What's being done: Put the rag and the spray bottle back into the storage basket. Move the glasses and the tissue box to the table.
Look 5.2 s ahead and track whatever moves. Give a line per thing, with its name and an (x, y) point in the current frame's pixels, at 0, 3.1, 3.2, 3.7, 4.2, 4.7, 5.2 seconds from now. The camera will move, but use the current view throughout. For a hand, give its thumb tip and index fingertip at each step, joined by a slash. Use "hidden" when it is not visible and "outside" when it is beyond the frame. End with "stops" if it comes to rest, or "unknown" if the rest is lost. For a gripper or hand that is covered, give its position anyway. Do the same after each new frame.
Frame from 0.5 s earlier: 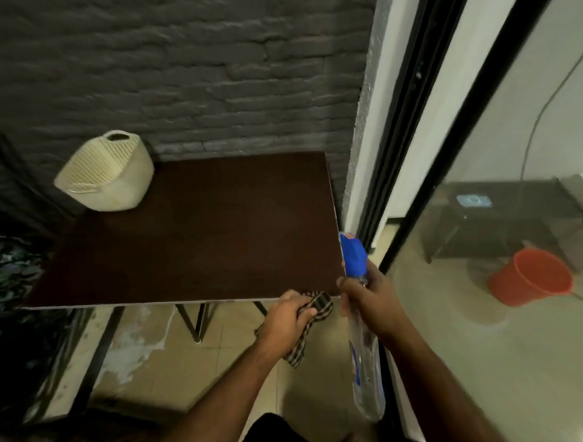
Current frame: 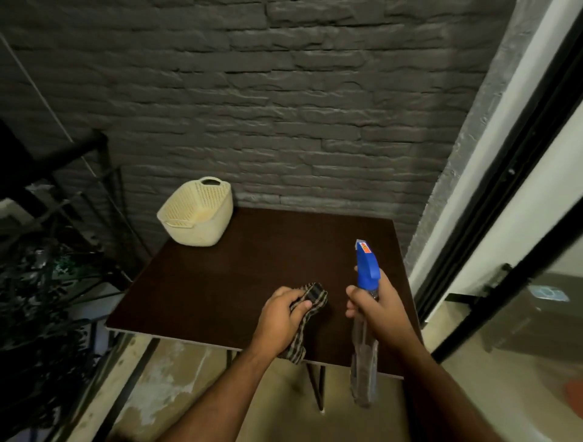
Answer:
clear spray bottle with blue nozzle: (365, 328) hidden hidden (201, 191) stops
dark checkered rag: (303, 316) (189, 223) stops

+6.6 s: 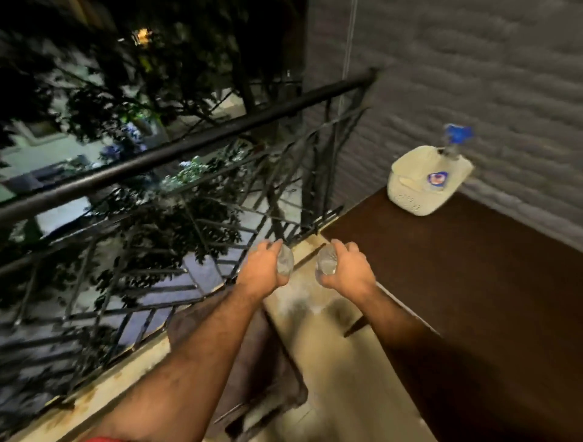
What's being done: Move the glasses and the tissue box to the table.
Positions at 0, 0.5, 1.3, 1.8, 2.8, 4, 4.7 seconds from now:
clear drinking glass: (282, 261) (466, 273) (557, 244) (552, 232) (563, 232) (552, 231) (552, 231)
clear drinking glass: (328, 261) (536, 302) outside outside outside stops
left hand: (293, 280)/(286, 240) (483, 294)/(480, 248) (575, 252)/(578, 221) (564, 236)/(566, 210) (580, 239)/(570, 207) (436, 273)/(420, 243) (200, 348)/(187, 326)
right hand: (324, 275)/(338, 244) (531, 313)/(557, 280) outside outside outside (461, 269)/(462, 253) (226, 331)/(236, 324)

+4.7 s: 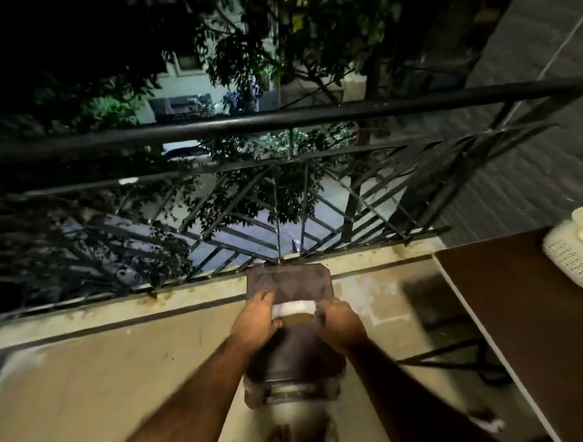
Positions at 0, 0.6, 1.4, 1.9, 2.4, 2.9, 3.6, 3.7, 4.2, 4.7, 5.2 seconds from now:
wooden holder with white tissues: (294, 313) (290, 314) (524, 357) outside outside outside outside outside outside outside outside
left hand: (282, 321)/(274, 294) (283, 320)/(283, 302) (507, 352)/(517, 334) outside outside outside outside outside outside outside outside
right hand: (311, 317)/(317, 312) (298, 322)/(299, 301) (529, 374)/(535, 351) outside outside outside outside outside outside outside outside

